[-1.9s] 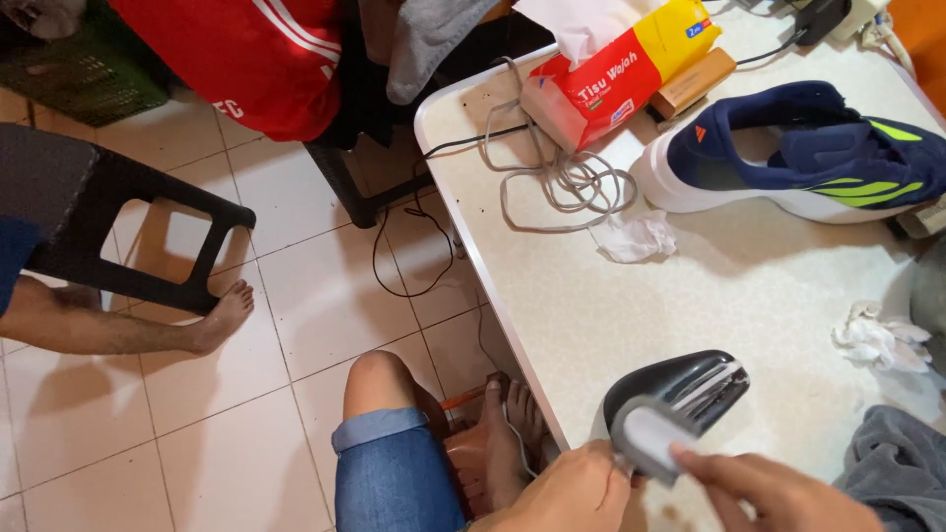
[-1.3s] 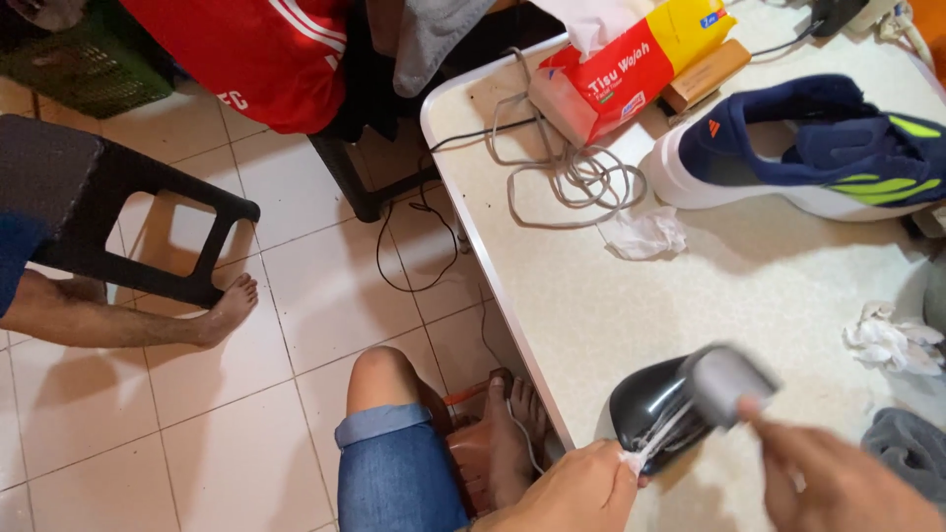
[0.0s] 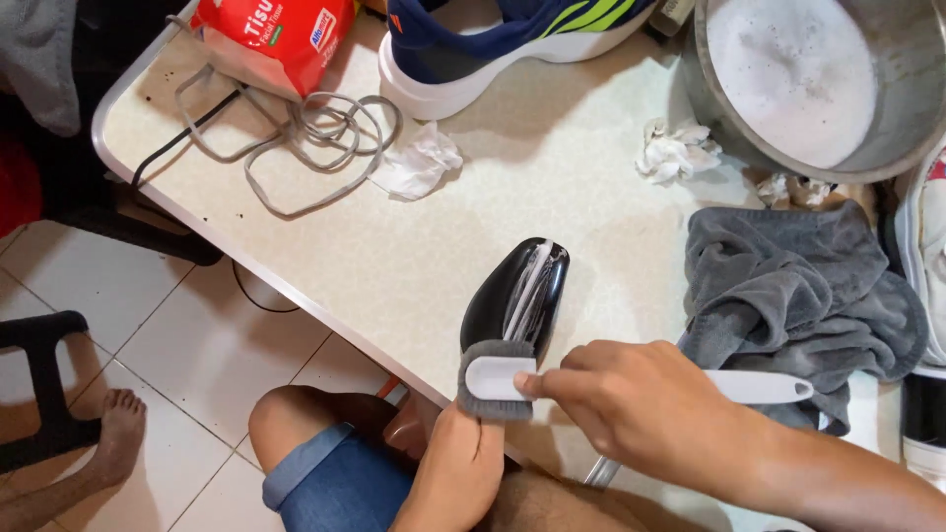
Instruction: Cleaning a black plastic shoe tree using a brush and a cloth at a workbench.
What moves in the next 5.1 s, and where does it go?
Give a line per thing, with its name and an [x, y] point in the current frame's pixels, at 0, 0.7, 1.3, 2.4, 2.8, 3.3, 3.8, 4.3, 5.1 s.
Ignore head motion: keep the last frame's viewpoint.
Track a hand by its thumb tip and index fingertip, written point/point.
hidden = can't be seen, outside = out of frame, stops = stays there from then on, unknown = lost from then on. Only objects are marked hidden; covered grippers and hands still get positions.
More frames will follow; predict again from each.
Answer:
black plastic shoe tree: [513, 307] [492, 312] [440, 342] [495, 308] [491, 307] [486, 323] [482, 321] [486, 319] [495, 351]
gray long-handled scrub brush: [599, 383] [655, 251] [624, 243] [637, 272] stops
white flat shoelace: [528, 296] [498, 315] [446, 343] [512, 302] [505, 291] [492, 337] [492, 338] [502, 318] [499, 340]
crumpled white tissue: [417, 164] [417, 164] [417, 164] [435, 390] [454, 347] [483, 273] [508, 315] [541, 197] [564, 224]
left hand: [492, 393]/[513, 405] [473, 397]/[503, 401] [417, 433]/[453, 452] [467, 414]/[470, 456] [469, 397]/[484, 423] [470, 394]/[501, 412] [467, 400]/[497, 419] [467, 401]/[494, 430] [446, 427]/[476, 454]
right hand: [571, 358]/[539, 344] [654, 266]/[650, 211] [592, 296]/[601, 241] [472, 417]/[441, 396] [487, 378]/[462, 348] [521, 288]/[494, 272] [566, 339]/[528, 325] [572, 225]/[546, 204] [561, 288]/[535, 305]

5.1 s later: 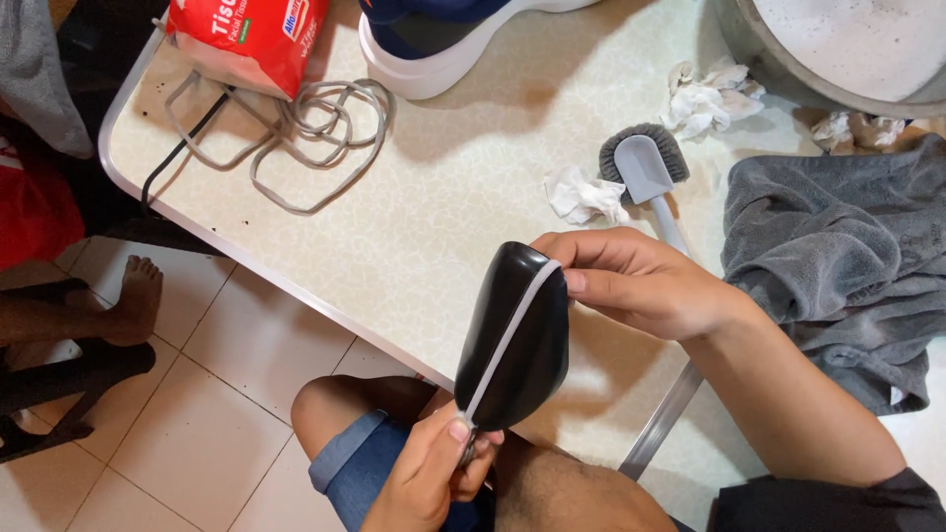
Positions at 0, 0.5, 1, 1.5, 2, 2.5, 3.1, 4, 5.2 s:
black plastic shoe tree: [513, 337] [511, 346] [529, 346] [518, 343] [499, 321] [540, 347] [515, 332] [545, 351] [468, 273]
white flat shoelace: [510, 331] [532, 336] [547, 324] [557, 325] [572, 319] [568, 317] [598, 320] [579, 300] [472, 271]
left hand: [464, 418]/[499, 442] [464, 421]/[503, 434] [478, 411]/[516, 440] [493, 417]/[524, 436] [498, 411]/[493, 439] [512, 428]/[486, 456] [503, 410]/[516, 447] [528, 431]/[486, 471] [462, 390]/[498, 389]
right hand: [567, 279]/[540, 298] [593, 266]/[571, 264] [610, 247]/[591, 250] [605, 237]/[579, 244] [627, 245]/[620, 256] [617, 227]/[613, 238] [652, 254]/[661, 269] [623, 191]/[617, 209] [480, 363]/[483, 388]

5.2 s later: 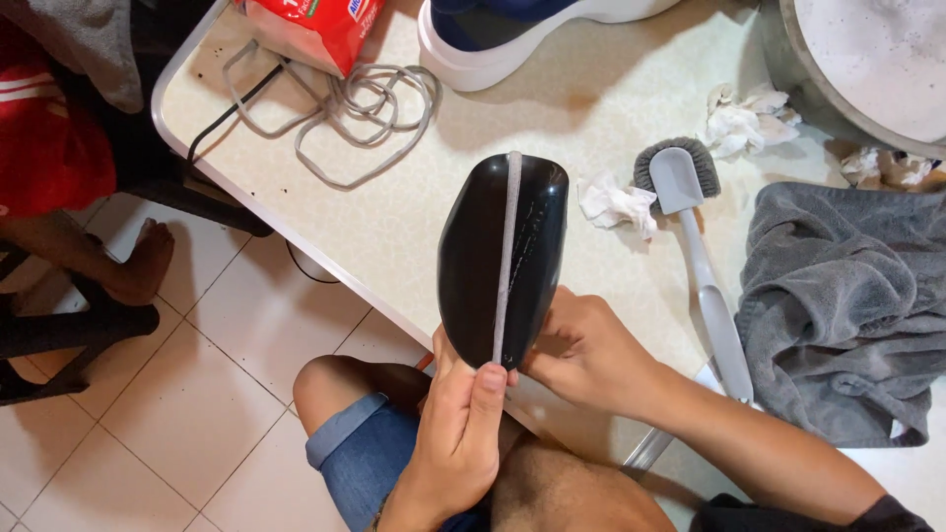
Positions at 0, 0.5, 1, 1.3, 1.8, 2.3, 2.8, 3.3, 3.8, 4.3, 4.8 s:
black plastic shoe tree: [503, 260] [507, 275] [534, 311] [529, 319] [528, 315] [527, 322] [529, 315] [529, 315] [525, 319] [518, 318] [518, 312]
gray long-handled scrub brush: [698, 259] [698, 259] [679, 293] [640, 325] [653, 299] [651, 310] [658, 295] [668, 294] [654, 302] stops
white flat shoelace: [507, 259] [514, 274] [547, 309] [536, 342] [545, 326] [541, 335] [546, 322] [547, 317] [542, 323] stops
left hand: [488, 370]/[517, 376] [495, 365]/[504, 415] [516, 381]/[504, 435] [514, 385]/[512, 422] [515, 385]/[510, 426] [517, 394]/[514, 431] [517, 393]/[512, 426] [512, 395]/[520, 423] [507, 395]/[515, 430] [501, 392]/[515, 426] [499, 387]/[510, 418]
right hand: [505, 348]/[507, 372] [659, 257]/[702, 223] [679, 324]/[684, 293] [637, 344]/[579, 302] [619, 339]/[578, 291] [617, 345]/[571, 301] [620, 346]/[575, 300] [625, 337]/[579, 295] [612, 337]/[576, 300] [622, 325]/[576, 286] [617, 336]/[571, 298]

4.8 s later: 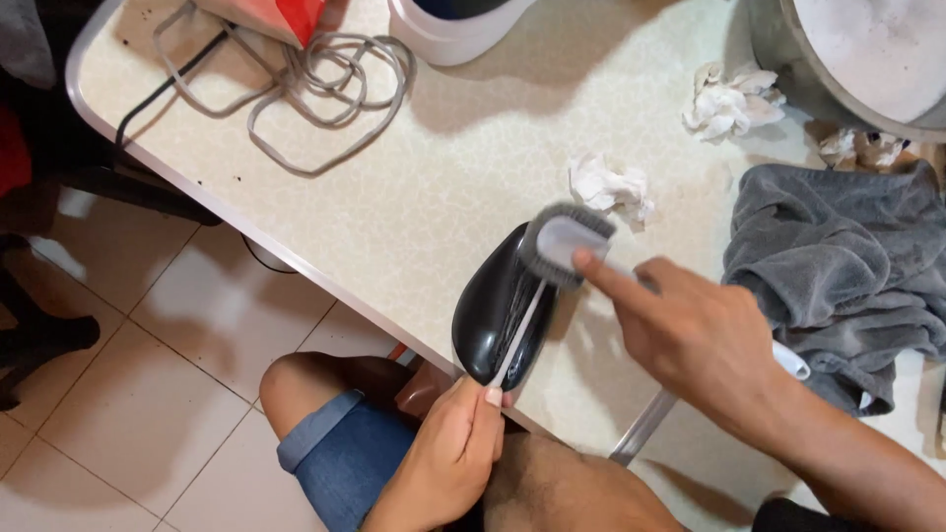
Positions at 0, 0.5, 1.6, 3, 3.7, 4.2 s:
black plastic shoe tree: [507, 306] [502, 307] [503, 300] [490, 320] [509, 299] [505, 294]
gray long-handled scrub brush: [650, 288] [649, 281] [591, 378] [597, 294] [605, 323] [598, 376]
white flat shoelace: [528, 316] [522, 313] [534, 288] [507, 354] [550, 285] [544, 287]
right hand: [610, 326]/[564, 289] [595, 328]/[557, 286] [588, 373]/[537, 331] [601, 310]/[575, 284] [602, 342]/[577, 307] [542, 370]/[542, 346]

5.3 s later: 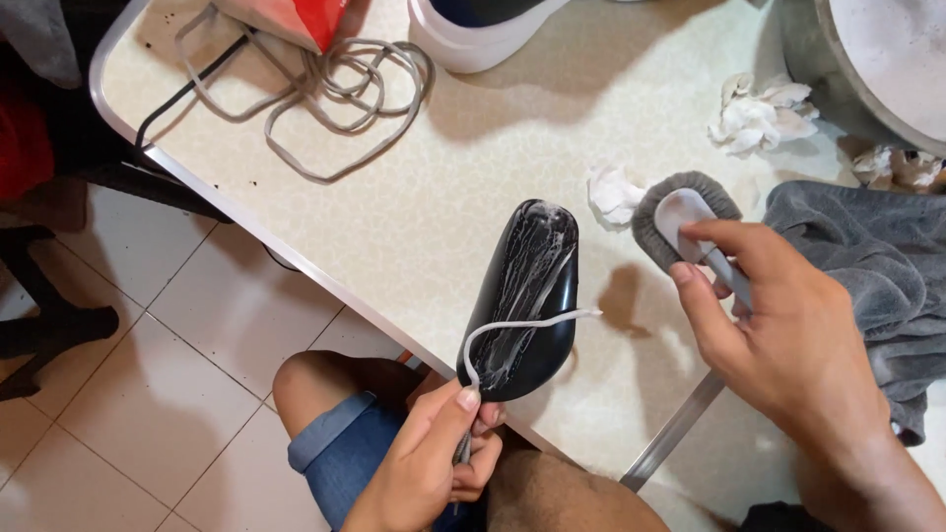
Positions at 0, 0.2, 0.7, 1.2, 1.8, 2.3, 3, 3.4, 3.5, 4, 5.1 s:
black plastic shoe tree: [522, 301] [535, 299] [543, 314] [575, 353] [604, 371] [561, 357] [593, 365] [610, 367] [613, 360] [532, 298] [531, 279]
gray long-handled scrub brush: [738, 281] [710, 280] [694, 248] [694, 248] [694, 248] [694, 248] [694, 248] [694, 248] [694, 248] [702, 270] [622, 366]
white flat shoelace: [507, 325] [518, 325] [542, 339] [605, 373] [612, 340] [591, 358] [619, 373] [630, 381] [628, 369] [545, 302] [561, 265]
left hand: [476, 389]/[491, 430] [484, 395]/[499, 435] [499, 412]/[514, 455] [535, 441]/[536, 465] [544, 432]/[533, 463] [519, 431]/[520, 468] [548, 445]/[558, 466] [548, 446]/[564, 474] [554, 437]/[567, 469] [506, 391]/[524, 428] [525, 374]/[527, 430]
right hand: [682, 281]/[683, 239] [660, 278]/[644, 243] [631, 311]/[625, 295] [665, 288]/[668, 269] [675, 267]/[677, 264] [654, 278]/[654, 272] [639, 310]/[622, 315] [640, 345]/[620, 352] [634, 339]/[614, 343] [655, 263]/[681, 220] [591, 352]/[588, 328]

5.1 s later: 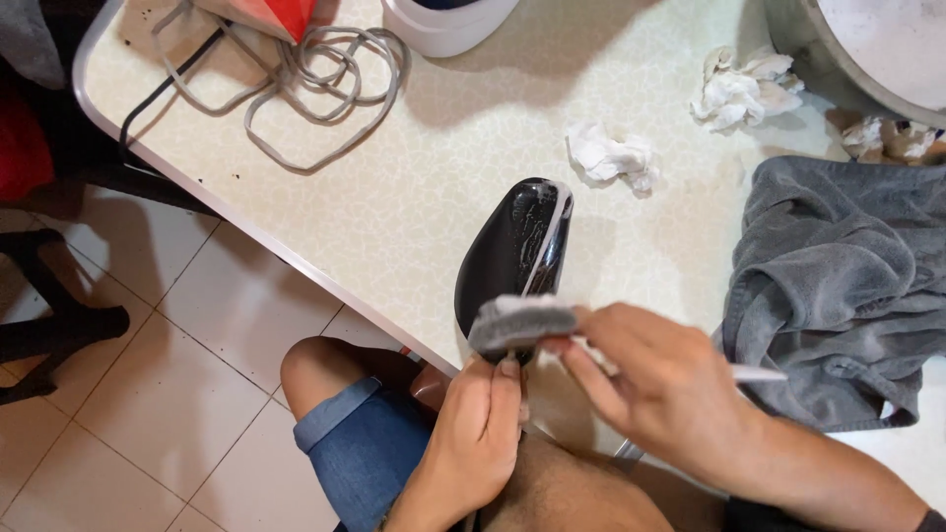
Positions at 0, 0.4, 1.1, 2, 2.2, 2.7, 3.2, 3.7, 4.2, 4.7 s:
black plastic shoe tree: [514, 266] [512, 266] [501, 277] [478, 273] [475, 279] [474, 277] [493, 292] [505, 279] [539, 300] [564, 279]
gray long-handled scrub brush: [599, 347] [597, 324] [677, 257] [619, 324] [578, 268] [600, 263] [655, 231] [733, 226] [775, 228] [775, 228]
white flat shoelace: [544, 251] [540, 256] [516, 272] [511, 262] [492, 326] [494, 311] [507, 300] [517, 284] [537, 283] [698, 320]
left hand: [510, 360]/[513, 415] [510, 358]/[523, 411] [480, 363]/[495, 407] [478, 360]/[480, 404] [481, 362]/[472, 422] [473, 362]/[483, 404] [472, 381]/[496, 421] [480, 372]/[500, 410] [494, 373]/[503, 413] [531, 359]/[542, 349]
right hand: [572, 336]/[570, 313] [571, 340]/[576, 308] [663, 277]/[656, 268] [621, 315]/[613, 296] [598, 288]/[585, 260] [577, 294]/[553, 276] [633, 259]/[625, 244] [710, 228]/[702, 201] [606, 284]/[596, 288] [877, 282]/[848, 301]

